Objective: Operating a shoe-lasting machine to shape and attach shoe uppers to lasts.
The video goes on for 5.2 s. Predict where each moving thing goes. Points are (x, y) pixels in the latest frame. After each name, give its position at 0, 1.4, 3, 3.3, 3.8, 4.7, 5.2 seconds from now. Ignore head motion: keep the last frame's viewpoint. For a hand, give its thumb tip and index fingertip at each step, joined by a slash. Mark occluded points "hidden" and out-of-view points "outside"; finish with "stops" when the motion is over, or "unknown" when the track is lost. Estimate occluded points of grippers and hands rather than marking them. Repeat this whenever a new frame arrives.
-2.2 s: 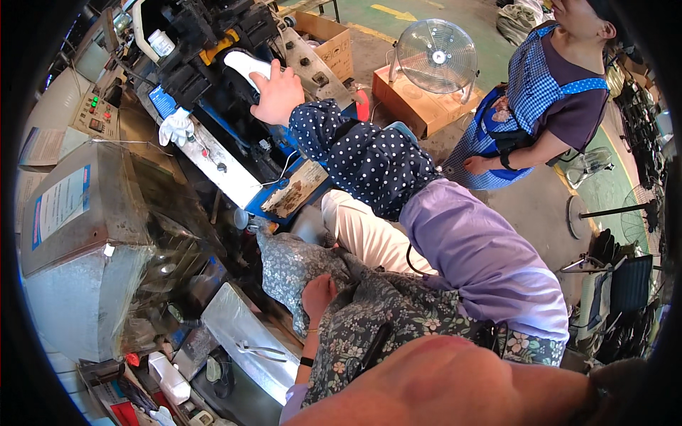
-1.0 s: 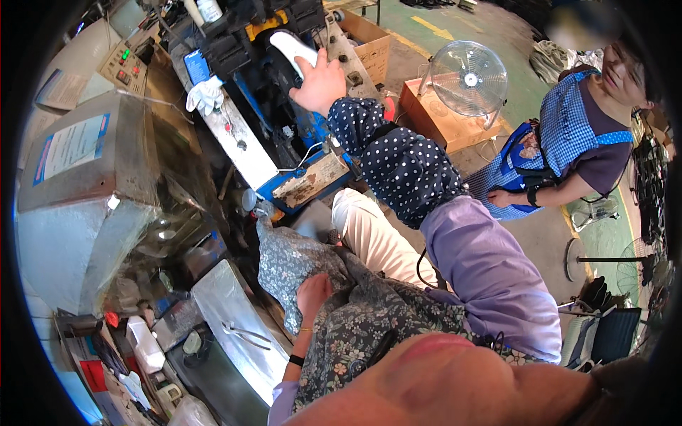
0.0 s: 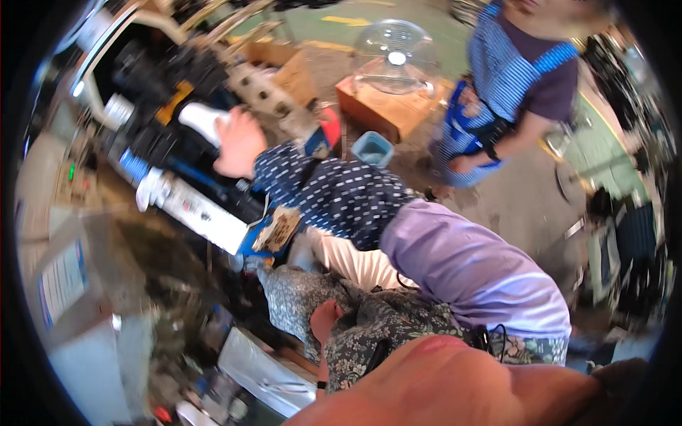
black shoe on last with white insole: (205, 125) (214, 118) (312, 340) (284, 339) (204, 339) stops
black shoe on last with white insole: hidden hidden (226, 411) (226, 411) (226, 411) (226, 411) (246, 417)
left hand: (336, 307)/(333, 302) (339, 308)/(337, 304) (264, 370)/(300, 346) (271, 390)/(278, 364) (208, 354)/(199, 360) (235, 400)/(232, 392) (235, 379)/(223, 384)
right hand: (223, 160)/(225, 122) (223, 155)/(228, 114) (330, 318)/(316, 342) (319, 303)/(295, 306) (345, 276)/(336, 276) (327, 258)/(319, 259) (347, 265)/(341, 265)

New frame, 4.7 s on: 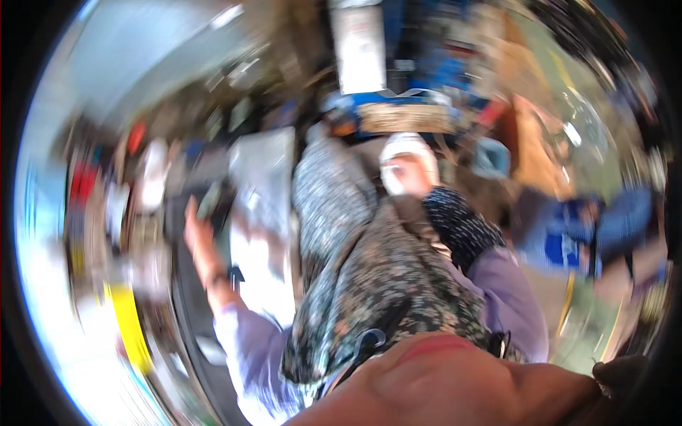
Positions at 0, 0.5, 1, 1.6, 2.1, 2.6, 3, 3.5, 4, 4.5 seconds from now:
black shoe on last with white insole: (213, 200) (189, 230) (183, 239) (320, 234) (356, 214) (347, 208) (348, 203) (338, 218) (332, 203) (325, 198)
left hand: (198, 207)/(200, 200) (212, 194)/(196, 189) (194, 224)/(175, 227) (264, 182)/(284, 169) (350, 180)/(342, 148) (346, 177)/(338, 149) (343, 168)/(340, 146) (323, 175)/(317, 163) (296, 168)/(307, 164) (310, 197)/(308, 197)
right hand: (396, 176)/(390, 171) (408, 196)/(405, 191) (396, 198)/(394, 196) (300, 217)/(285, 191) (354, 172)/(350, 162) (339, 163)/(336, 155) (362, 192)/(361, 188) (342, 190)/(341, 194) (339, 194)/(345, 180) (330, 200)/(342, 176)

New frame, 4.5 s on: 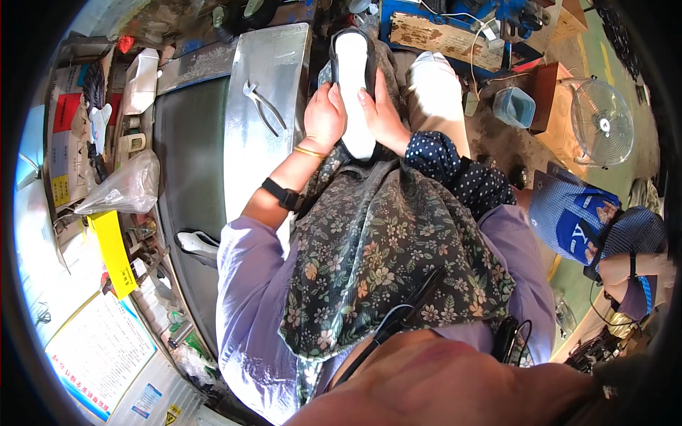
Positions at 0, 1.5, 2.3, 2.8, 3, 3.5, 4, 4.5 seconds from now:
black shoe on last with white insole: (199, 246) (199, 246) (199, 246) (199, 246) (199, 246) (185, 222) (187, 183) (393, 191)
left hand: (336, 89)/(333, 88) (359, 130)/(364, 122) (359, 131)/(364, 125) (346, 140)/(348, 134) (331, 148)/(334, 142) (201, 215)/(203, 217) (221, 172)/(212, 167) (298, 117)/(308, 88)
right hand: (360, 96)/(378, 74) outside unknown

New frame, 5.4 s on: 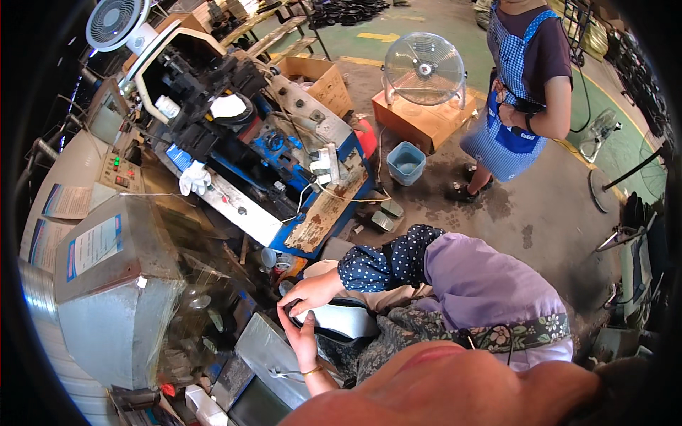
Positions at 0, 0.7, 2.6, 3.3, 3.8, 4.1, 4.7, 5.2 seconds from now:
black shoe on last with white insole: (230, 109) (230, 109) (230, 109) (241, 122) (236, 133) (279, 321) (278, 329) (226, 311)
black shoe on last with white insole: (332, 321) (327, 312) (312, 339) (300, 392) (288, 396) (288, 396) (274, 393) (282, 389)
left hand: (310, 314)/(280, 303) (298, 303)/(279, 293) (306, 346)/(295, 347) (343, 390)/(311, 400) (327, 351)/(310, 345) (267, 332)/(274, 306) (301, 392)/(288, 396) (310, 389)/(285, 404)
right hand: (293, 316)/(278, 305) (321, 281)/(327, 292) (319, 333)/(310, 319) (249, 145)/(241, 127) (260, 155)/(244, 124) (317, 332)/(283, 281) (291, 298)/(289, 302) (256, 331)/(243, 326)

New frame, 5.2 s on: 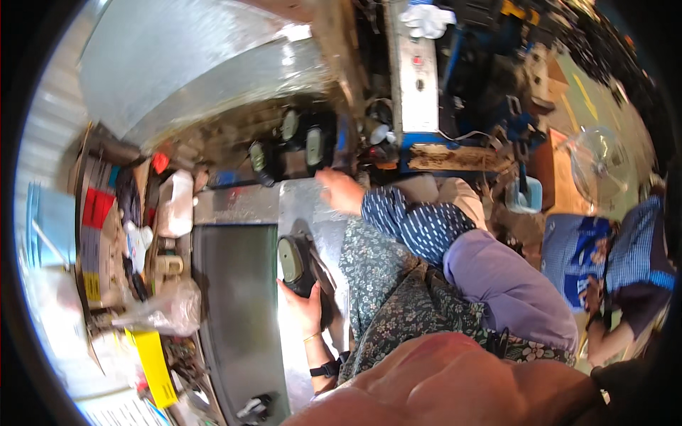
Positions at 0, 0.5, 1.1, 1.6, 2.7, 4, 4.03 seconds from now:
black shoe on last with white insole: (297, 268) (343, 261) (546, 65) (526, 53) (526, 28) (533, 23) (534, 23)
left hand: (316, 286)/(276, 280) (328, 265)/(330, 245) (386, 275)/(382, 260) (378, 270)/(377, 260) (380, 263)/(379, 259) (384, 259)/(384, 252) (386, 258)/(386, 251)
right hand: (324, 191)/(316, 174) (358, 296)/(339, 240) (535, 101)/(542, 71) (502, 85)/(507, 56) (505, 49)/(508, 28) (513, 31)/(512, 19) (515, 33)/(514, 21)

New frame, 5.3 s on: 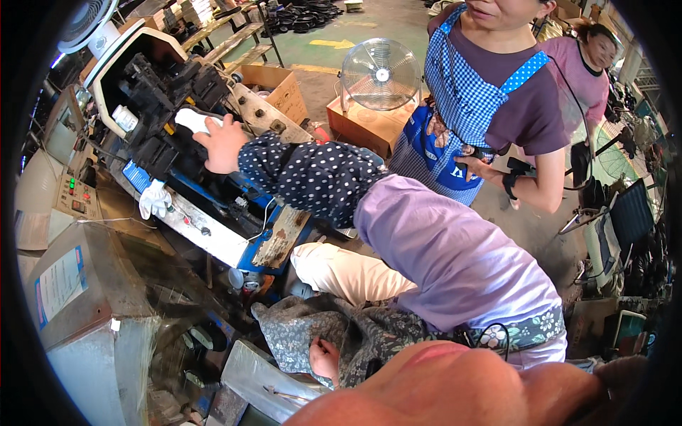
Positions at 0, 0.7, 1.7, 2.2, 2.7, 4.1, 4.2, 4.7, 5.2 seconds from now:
black shoe on last with white insole: (200, 125) (215, 142) (264, 366) (218, 403) (193, 382) stops
left hand: (320, 341)/(316, 338) (320, 343)/(316, 339) (277, 404)/(277, 386) (215, 416)/(215, 408) (211, 402)/(208, 399) (282, 360)/(273, 356) (279, 346)/(269, 346) (304, 321)/(277, 321) (331, 309)/(318, 302)
right hand: (208, 161)/(198, 137) (242, 181)/(224, 146) (319, 291)/(297, 288) (352, 271)/(334, 266) (364, 271)/(345, 262) (335, 264)/(327, 263) (339, 261)/(331, 258) (349, 277)/(340, 277) (307, 227)/(301, 202)

